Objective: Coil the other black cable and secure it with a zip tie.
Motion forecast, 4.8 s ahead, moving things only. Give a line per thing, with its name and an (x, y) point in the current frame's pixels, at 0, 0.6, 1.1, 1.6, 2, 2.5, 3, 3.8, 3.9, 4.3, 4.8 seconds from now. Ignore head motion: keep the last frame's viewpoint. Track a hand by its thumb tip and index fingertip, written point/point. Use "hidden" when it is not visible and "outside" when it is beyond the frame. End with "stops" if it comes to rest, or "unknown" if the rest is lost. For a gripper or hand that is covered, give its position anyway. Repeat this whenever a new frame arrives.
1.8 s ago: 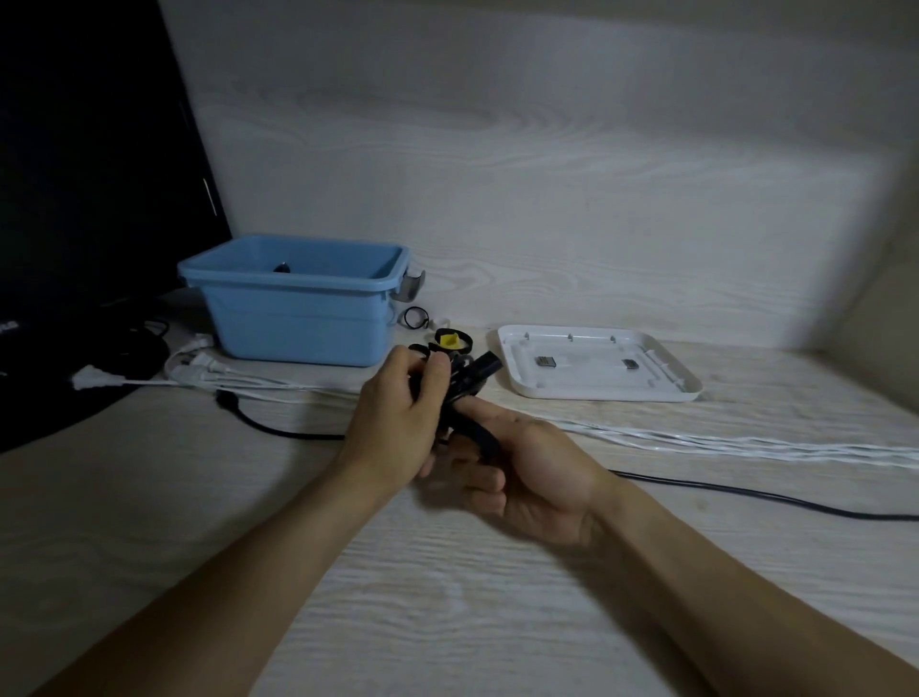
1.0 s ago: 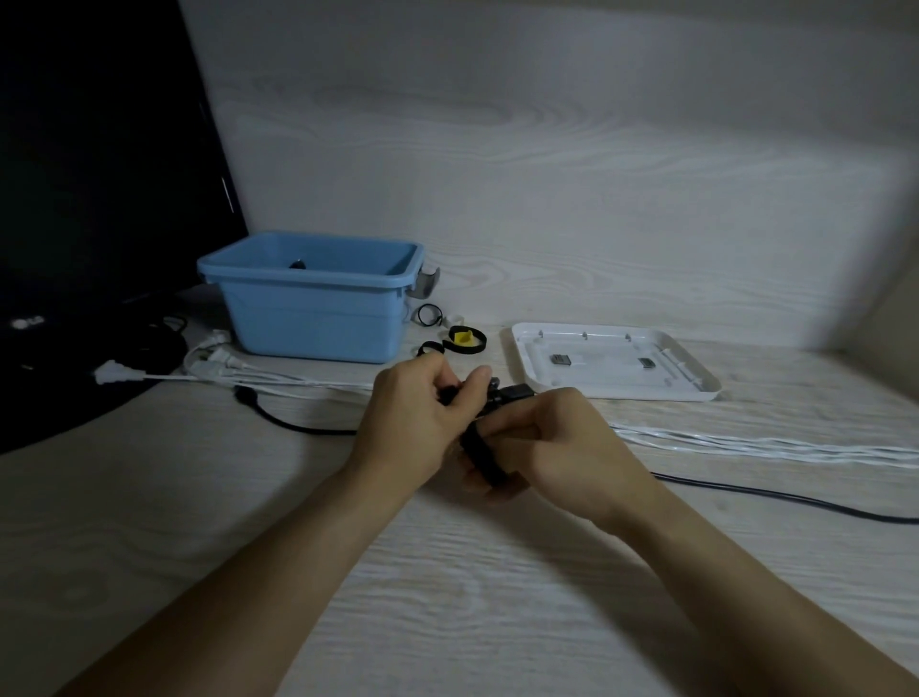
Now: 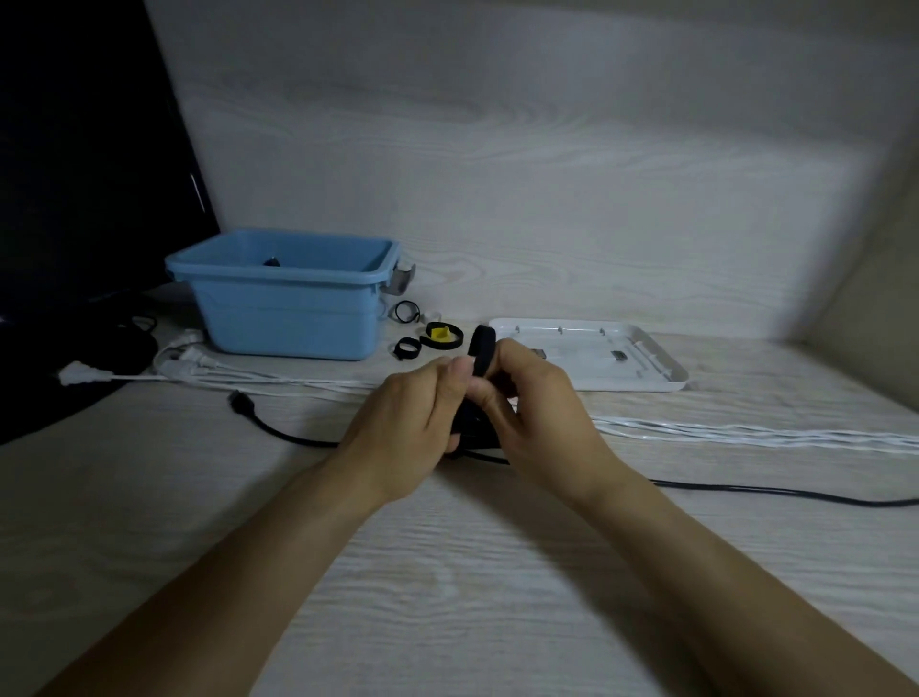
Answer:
thick black coiled cable: (477, 425) (488, 415) (477, 426) (475, 429) (493, 431) (502, 430) (513, 432) (436, 372) (434, 371) (443, 370) (448, 379)
black velcro strap: (481, 352) (519, 337) (502, 345) (491, 352) (504, 367) (510, 377) (511, 382) (433, 363) (429, 364) (443, 368) (461, 367)
left hand: (471, 357)/(484, 406) (485, 400)/(494, 388) (471, 391)/(486, 401) (482, 409)/(490, 406) (478, 435)/(483, 410) (487, 427)/(492, 399) (476, 419)/(509, 389) (401, 358)/(418, 352) (399, 356)/(414, 350) (417, 361)/(419, 344) (442, 371)/(452, 337)
right hand: (463, 371)/(484, 390) (501, 350)/(517, 370) (482, 370)/(497, 379) (476, 374)/(494, 382) (490, 370)/(497, 405) (499, 378)/(496, 397) (501, 402)/(500, 403) (442, 418)/(446, 369) (440, 415)/(450, 359) (447, 387)/(452, 400) (477, 367)/(474, 399)

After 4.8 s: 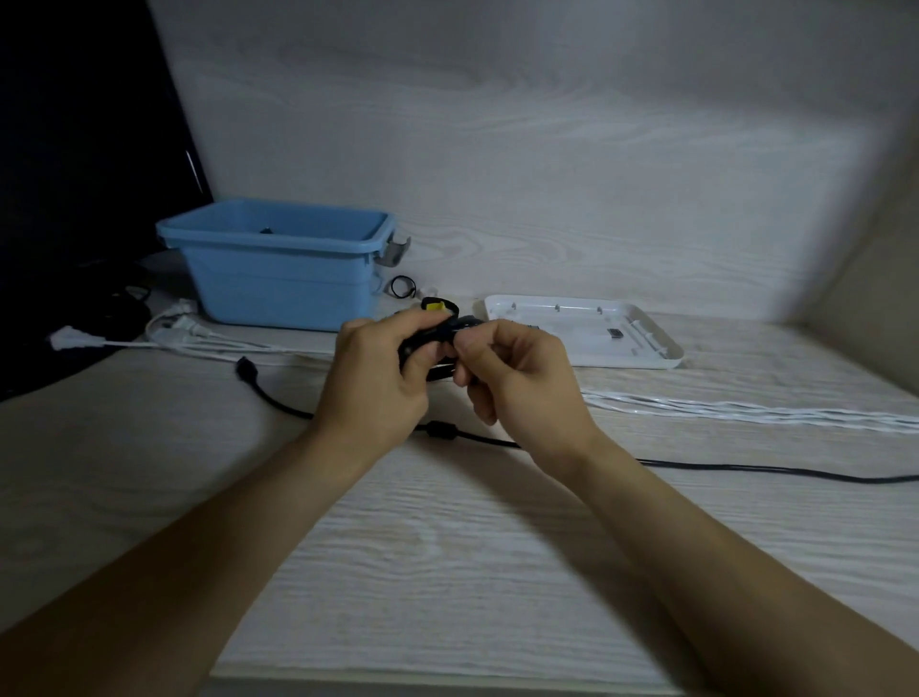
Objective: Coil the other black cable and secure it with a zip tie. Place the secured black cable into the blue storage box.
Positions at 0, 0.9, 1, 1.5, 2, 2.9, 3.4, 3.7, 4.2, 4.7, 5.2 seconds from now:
thick black coiled cable: (437, 345) (426, 355) (423, 358) (453, 381) (451, 379) (456, 405) (462, 383) (478, 379) (313, 184) (288, 203) (255, 221)
black velcro strap: (449, 332) (454, 321) (445, 312) (452, 337) (457, 336) (471, 367) (458, 338) (468, 334) (270, 154) hidden hidden
left hand: (432, 338)/(442, 304) (444, 351)/(460, 327) (444, 344)/(457, 324) (452, 338)/(464, 330) (451, 336)/(436, 304) (480, 397)/(485, 340) (468, 349)/(454, 325) (477, 338)/(488, 312) (253, 167)/(269, 184) (247, 193)/(260, 183) (314, 230)/(325, 232)
right hand: (466, 333)/(462, 364) (473, 313)/(450, 332) (459, 328)/(446, 317) (459, 347)/(450, 314) (455, 346)/(458, 329) (468, 350)/(458, 395) (475, 337)/(471, 336) (486, 326)/(478, 330) (526, 331)/(522, 339) (501, 359)/(503, 366) (486, 371)/(492, 381)

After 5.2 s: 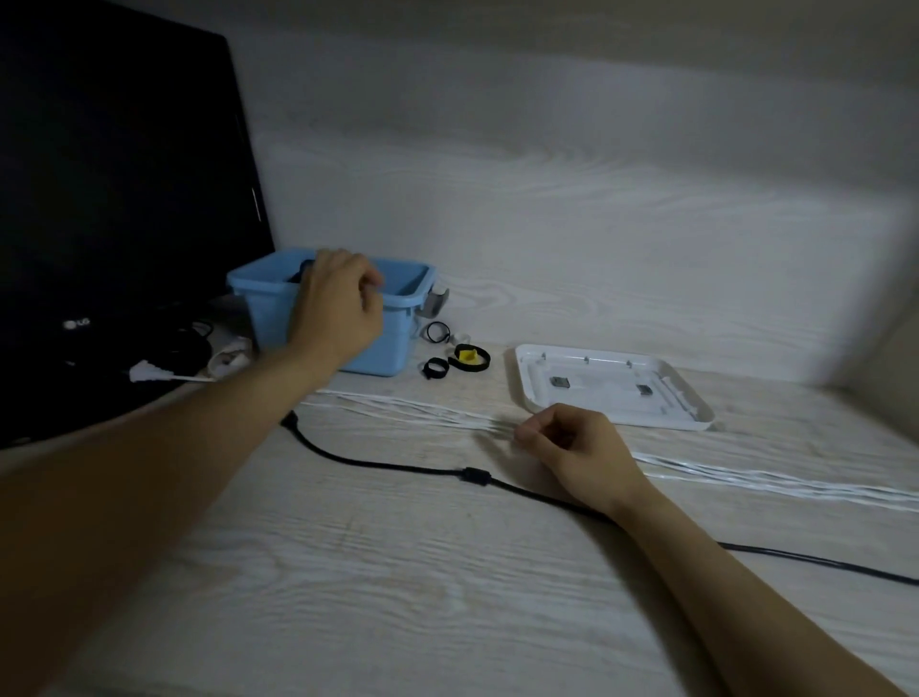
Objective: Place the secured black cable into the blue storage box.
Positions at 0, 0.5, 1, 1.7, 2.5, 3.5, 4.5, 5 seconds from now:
black USB cable with ferrite bead: (577, 507) (624, 501) (597, 521) outside outside outside outside outside
left hand: (364, 288)/(374, 289) (446, 435)/(439, 438) (403, 464)/(353, 504) outside outside outside outside outside
right hand: (515, 427)/(520, 437) (488, 433)/(490, 425) (631, 541)/(680, 583) outside outside outside outside outside

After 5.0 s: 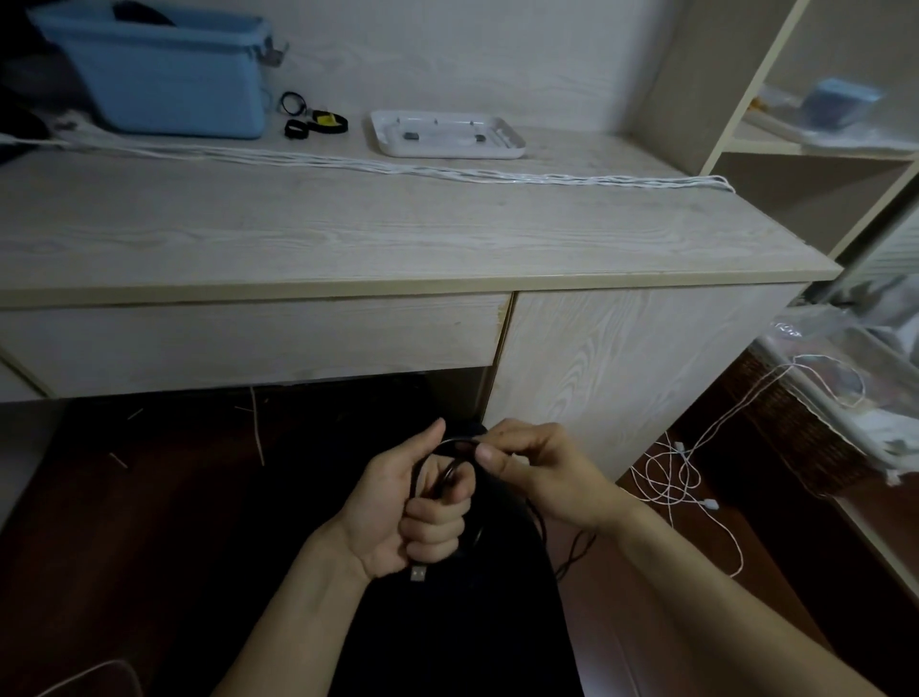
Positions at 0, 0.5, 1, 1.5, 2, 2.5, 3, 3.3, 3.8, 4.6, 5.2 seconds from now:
black USB cable with ferrite bead: (462, 460) (478, 494) (482, 472) (428, 433) (398, 431) (457, 476) (452, 507) (458, 508) (467, 497) (386, 447) (446, 504)
left hand: (448, 422)/(459, 495) (454, 453)/(468, 471) (460, 436)/(472, 460) (364, 410)/(378, 424) (328, 402)/(366, 407) (459, 463)/(474, 477) (471, 462)/(457, 510) (460, 457)/(465, 502) (451, 455)/(456, 484) (346, 405)/(353, 409) (456, 452)/(457, 516)
right hand: (483, 451)/(464, 451) (486, 431)/(477, 461) (504, 408)/(491, 432) (486, 437)/(482, 458) (489, 459)/(499, 466) (454, 523)/(442, 525) (454, 513)/(472, 476) (464, 467)/(462, 475) (478, 437)/(473, 463) (472, 513)/(453, 503) (452, 480)/(475, 452)

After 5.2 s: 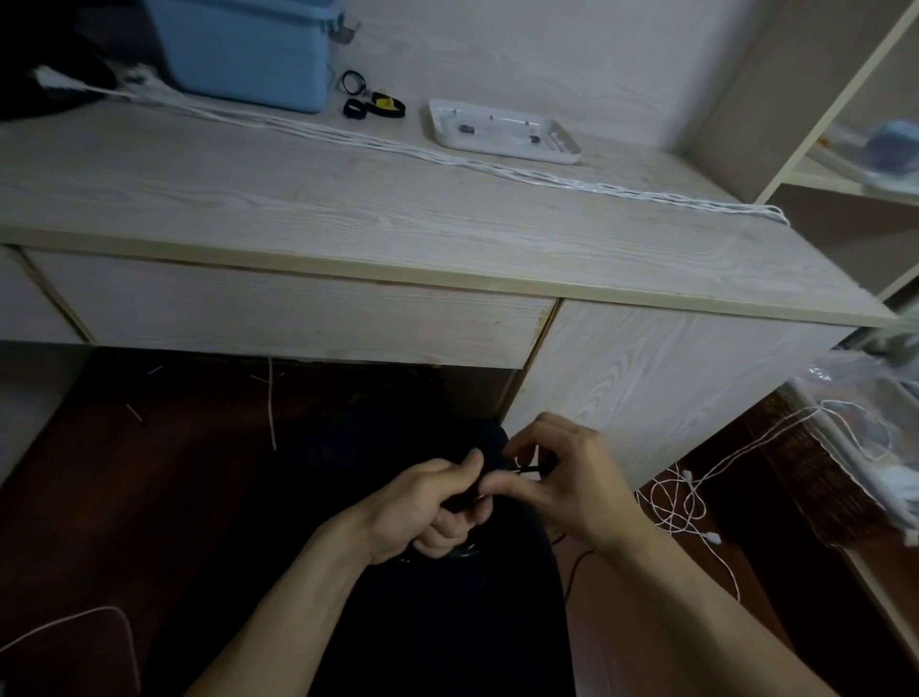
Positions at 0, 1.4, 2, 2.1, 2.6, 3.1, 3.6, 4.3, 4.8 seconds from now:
black USB cable with ferrite bead: (471, 503) (423, 450) (469, 488) (473, 483) (481, 473) (502, 457) (420, 396) (461, 486) (464, 490)
left hand: (487, 452)/(482, 516) (405, 404)/(419, 407) (471, 434)/(447, 489) (461, 428)/(450, 482) (452, 418)/(438, 468) (477, 399)/(460, 441) (365, 372)/(377, 384) (478, 448)/(457, 493) (435, 427)/(402, 486)
right hand: (482, 479)/(504, 454) (460, 526)/(449, 522) (482, 457)/(467, 460) (486, 443)/(479, 477) (503, 420)/(494, 470) (537, 411)/(504, 456) (514, 478)/(520, 497) (449, 489)/(488, 456) (513, 452)/(496, 461)

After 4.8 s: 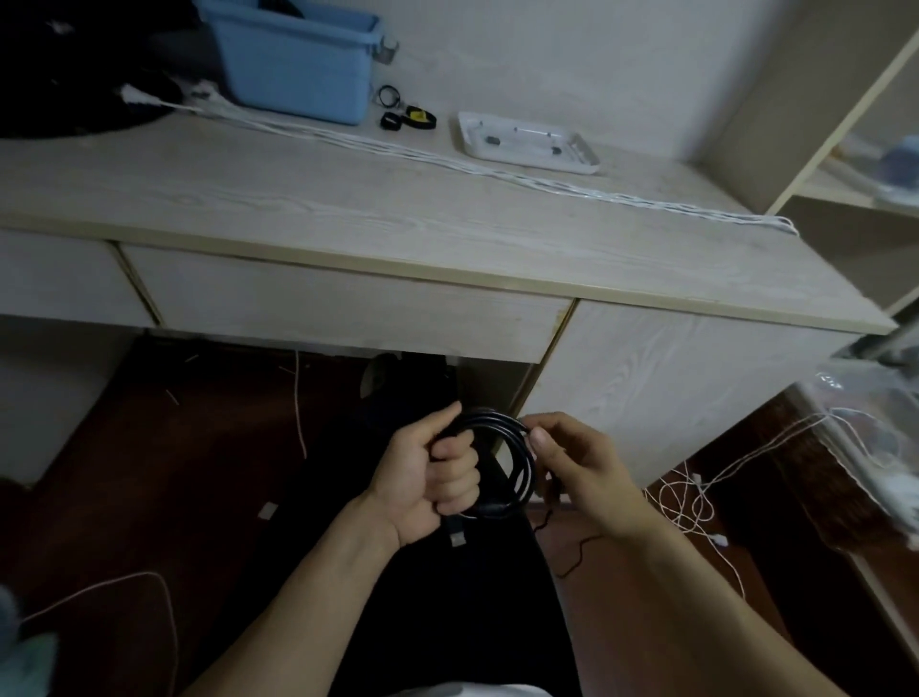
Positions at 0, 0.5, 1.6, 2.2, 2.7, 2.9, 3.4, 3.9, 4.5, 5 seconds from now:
black USB cable with ferrite bead: (488, 461) (432, 428) (497, 499) (424, 388) (428, 414) (449, 438) (424, 404) (503, 475) (491, 458) (499, 464)
left hand: (464, 406)/(437, 454) (368, 401)/(378, 437) (507, 475)/(487, 506) (373, 347)/(376, 385) (404, 367)/(416, 378) (440, 384)/(445, 404) (374, 361)/(394, 372) (504, 436)/(497, 482) (473, 400)/(448, 450) (476, 408)/(473, 447)
right hand: (532, 431)/(516, 439) (512, 466)/(512, 478) (481, 504)/(514, 486) (560, 432)/(558, 438) (485, 480)/(486, 498) (480, 492)/(473, 499) (491, 498)/(495, 513) (488, 482)/(501, 460) (513, 430)/(497, 465) (524, 417)/(492, 444)

